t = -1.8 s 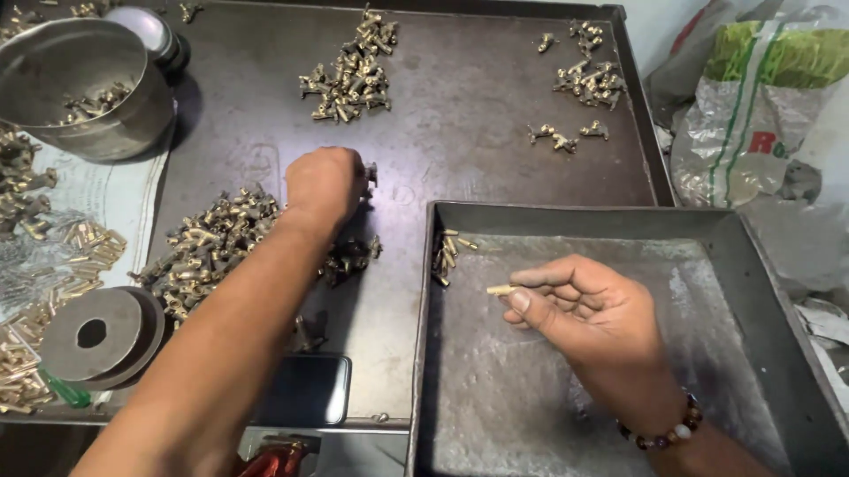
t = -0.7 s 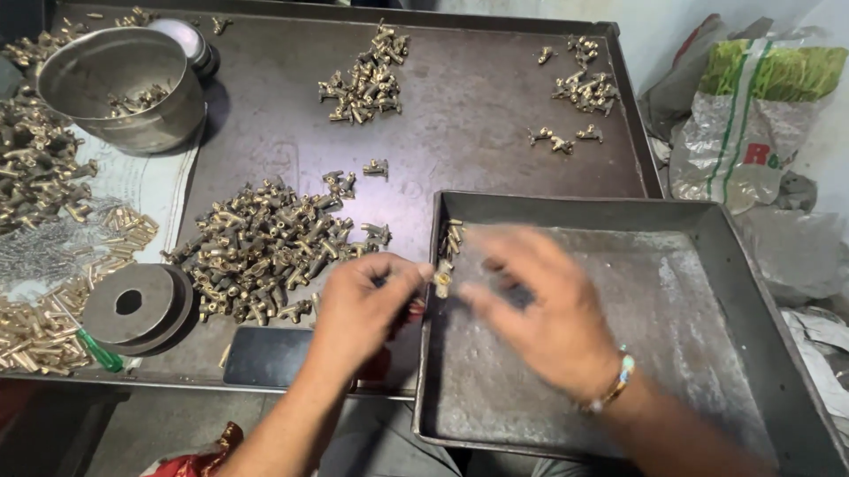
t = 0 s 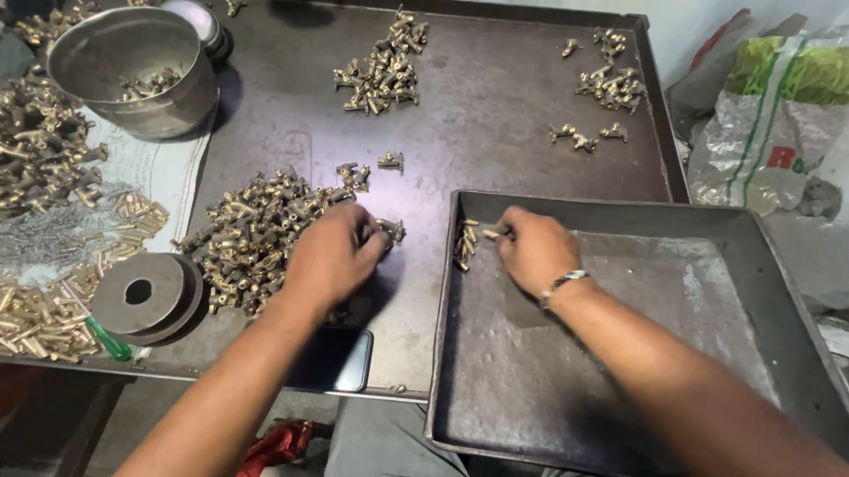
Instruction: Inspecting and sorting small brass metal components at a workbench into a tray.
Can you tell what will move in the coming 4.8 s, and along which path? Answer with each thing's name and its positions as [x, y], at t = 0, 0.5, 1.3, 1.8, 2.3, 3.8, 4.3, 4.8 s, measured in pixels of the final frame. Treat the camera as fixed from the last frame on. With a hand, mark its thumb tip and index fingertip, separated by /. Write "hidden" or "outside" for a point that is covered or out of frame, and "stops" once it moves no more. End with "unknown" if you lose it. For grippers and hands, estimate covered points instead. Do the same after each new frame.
small brass pin: [492, 235] [501, 248] [521, 277] [528, 246] hidden hidden hidden hidden
flanged brass housing: [390, 162] [390, 162] [405, 167] [502, 236] [513, 294] hidden hidden hidden
small brass pin: hidden hidden hidden hidden hidden hidden [482, 259] [524, 250]
flanged brass housing: hidden hidden hidden hidden hidden hidden [393, 168] [519, 296]
left hand: [380, 237]/[365, 229] [486, 294]/[483, 286] [395, 166]/[394, 161] [487, 239]/[481, 223] [498, 299]/[492, 279] [368, 178]/[383, 177] [390, 168]/[396, 165] [506, 267]/[507, 242]
right hand: [501, 237]/[505, 231] [500, 313]/[498, 306] [541, 297]/[538, 280] [544, 262]/[544, 245] [534, 301]/[535, 283] [479, 253]/[483, 238] [502, 264]/[498, 254] [532, 248]/[523, 246]

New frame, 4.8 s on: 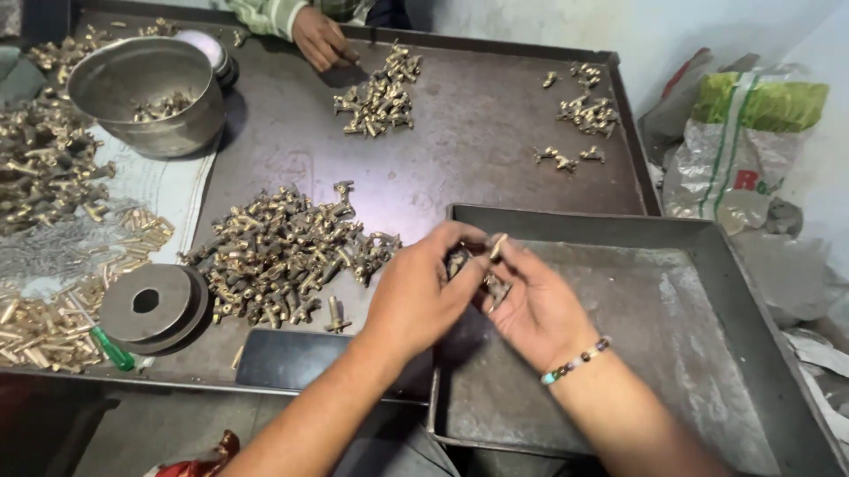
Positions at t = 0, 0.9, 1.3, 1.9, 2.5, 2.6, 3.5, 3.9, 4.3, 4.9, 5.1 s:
small brass pin: [497, 246] [525, 282] [517, 290] hidden hidden hidden hidden hidden hidden hidden hidden
flanged brass housing: [495, 289] [532, 336] [519, 336] [488, 331] hidden hidden hidden hidden hidden hidden hidden
small brass pin: hidden hidden hidden hidden hidden hidden [438, 332] [481, 307] [480, 308] [477, 316] [481, 309]
flanged brass housing: [344, 189] [344, 189] [344, 189] [344, 189] [344, 189] [344, 189] [344, 189] [344, 189] [354, 179] [370, 162] [385, 181]
left hand: [481, 259]/[482, 236] [511, 354]/[518, 319] [504, 348]/[498, 328] [482, 344]/[472, 326] [256, 241]/[244, 227] [256, 241]/[243, 227] [444, 293]/[428, 284] [334, 237]/[331, 224] [337, 184]/[322, 172] [375, 175]/[374, 153] [389, 194]/[388, 167]
right hand: [505, 244]/[496, 243] [539, 294]/[525, 281] [530, 299]/[517, 291] [503, 337]/[512, 323] [479, 264]/[478, 243] [471, 262]/[469, 246] [462, 339]/[454, 330] [501, 319]/[490, 306] [502, 317]/[489, 306] [496, 325]/[486, 315] [501, 321]/[490, 307]

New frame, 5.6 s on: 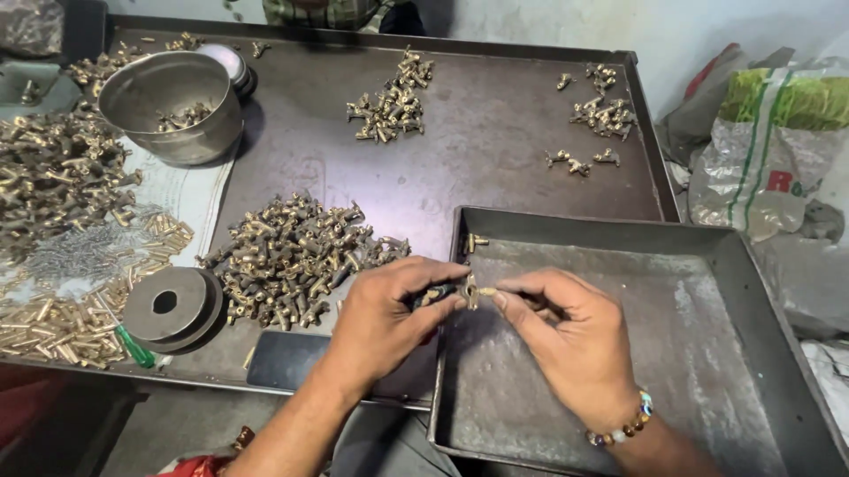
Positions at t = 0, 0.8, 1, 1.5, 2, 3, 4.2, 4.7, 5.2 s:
small brass pin: hidden hidden hidden [482, 242] [491, 256] [517, 298] hidden hidden hidden
flanged brass housing: hidden hidden hidden hidden hidden [370, 198] [452, 311] hidden hidden
left hand: [459, 304]/[461, 270] [340, 242]/[343, 218] [263, 235]/[267, 219] [318, 240]/[326, 216] [474, 292]/[472, 273] [368, 207]/[369, 195] [449, 320]/[450, 302] [290, 229]/[289, 209] [259, 223]/[251, 204]
right hand: [502, 301]/[501, 291] [508, 274]/[515, 252] [509, 262]/[512, 240] [488, 247]/[490, 243] [489, 302]/[479, 305] [538, 308]/[528, 297] [479, 315]/[482, 304] [479, 252]/[482, 234] [489, 254]/[495, 244]

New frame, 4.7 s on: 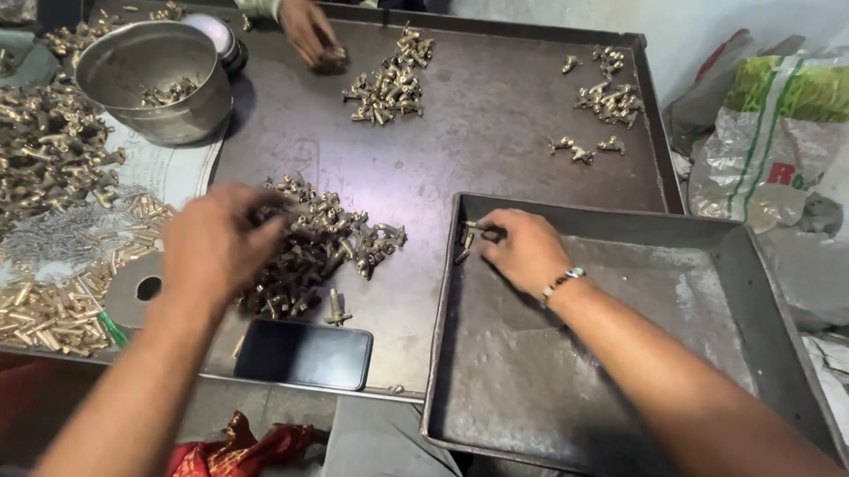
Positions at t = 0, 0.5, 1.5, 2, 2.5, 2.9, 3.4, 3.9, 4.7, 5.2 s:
small brass pin: hidden hidden [501, 270] [495, 242] [516, 275] [536, 305] [541, 312] [527, 338] hidden hidden
flanged brass housing: hidden hidden [375, 195] [442, 258] [524, 380] [549, 364] [494, 345] [482, 338] [471, 347] hidden
left hand: [282, 221]/[281, 200] [250, 214]/[241, 194] [372, 193]/[359, 189] [428, 253]/[419, 254] [503, 331]/[484, 330] [535, 393]/[531, 354] [490, 357]/[476, 339] [478, 353]/[474, 337] [454, 352]/[457, 339] [284, 244]/[275, 226]
right hand: [481, 246]/[485, 227] [490, 247]/[498, 237] [498, 266]/[515, 264] [514, 246]/[504, 242] [513, 337]/[503, 334] [560, 317]/[543, 312] [559, 327]/[557, 311] [542, 348]/[542, 322] [495, 354]/[491, 337] [477, 264]/[486, 243]

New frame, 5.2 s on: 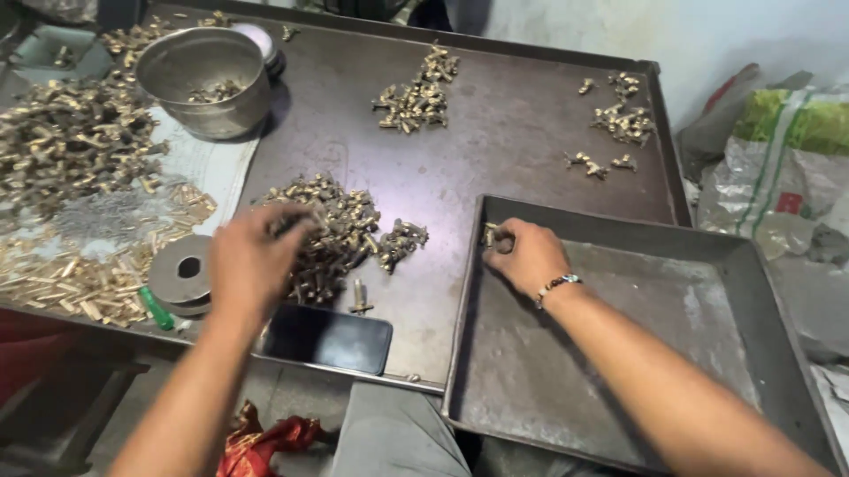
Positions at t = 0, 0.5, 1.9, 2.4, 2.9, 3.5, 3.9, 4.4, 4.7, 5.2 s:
small brass pin: hidden [504, 240] [516, 315] [517, 313] [500, 247] hidden hidden hidden hidden hidden
flanged brass housing: hidden hidden hidden hidden [470, 240] [460, 253] [391, 182] hidden hidden hidden
left hand: [315, 223]/[306, 207] [275, 206]/[283, 189] [357, 200]/[361, 190] [374, 214]/[385, 207] [462, 245]/[471, 234] [452, 253]/[460, 244] [388, 190]/[395, 180] [398, 210]/[408, 198] [404, 221]/[413, 213] [402, 210]/[409, 202]
right hand: [490, 256]/[499, 238] [513, 243]/[515, 243] [540, 325]/[534, 312] [537, 323]/[532, 310] [517, 259]/[519, 243] [528, 258]/[528, 214] [501, 239]/[502, 222] [510, 248]/[522, 241] [512, 253]/[517, 249] [508, 258]/[518, 250]

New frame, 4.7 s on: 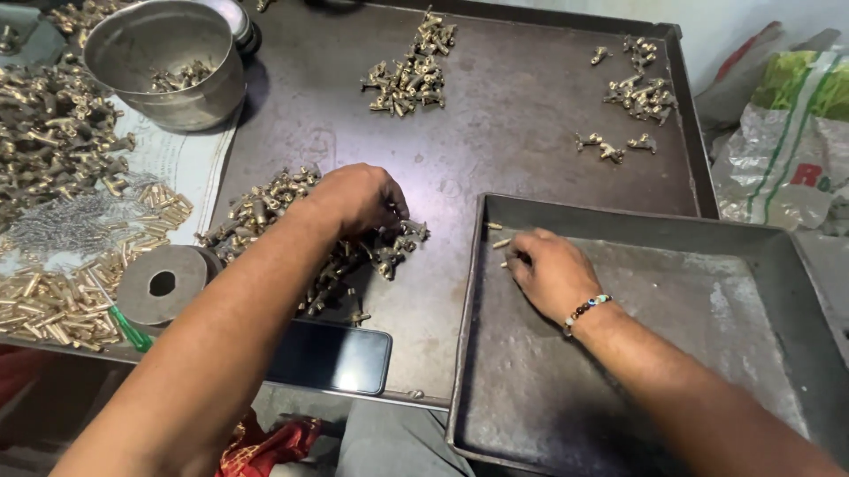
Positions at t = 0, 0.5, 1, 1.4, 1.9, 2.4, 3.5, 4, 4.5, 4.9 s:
left hand: [392, 227]/[402, 217] [389, 215]/[397, 206] [403, 248]/[403, 230] [401, 234]/[401, 226] [404, 229]/[400, 218] [451, 190]/[452, 175] [419, 212]/[427, 211] [422, 221]/[427, 222] [407, 200]/[413, 199] [386, 190]/[374, 184]

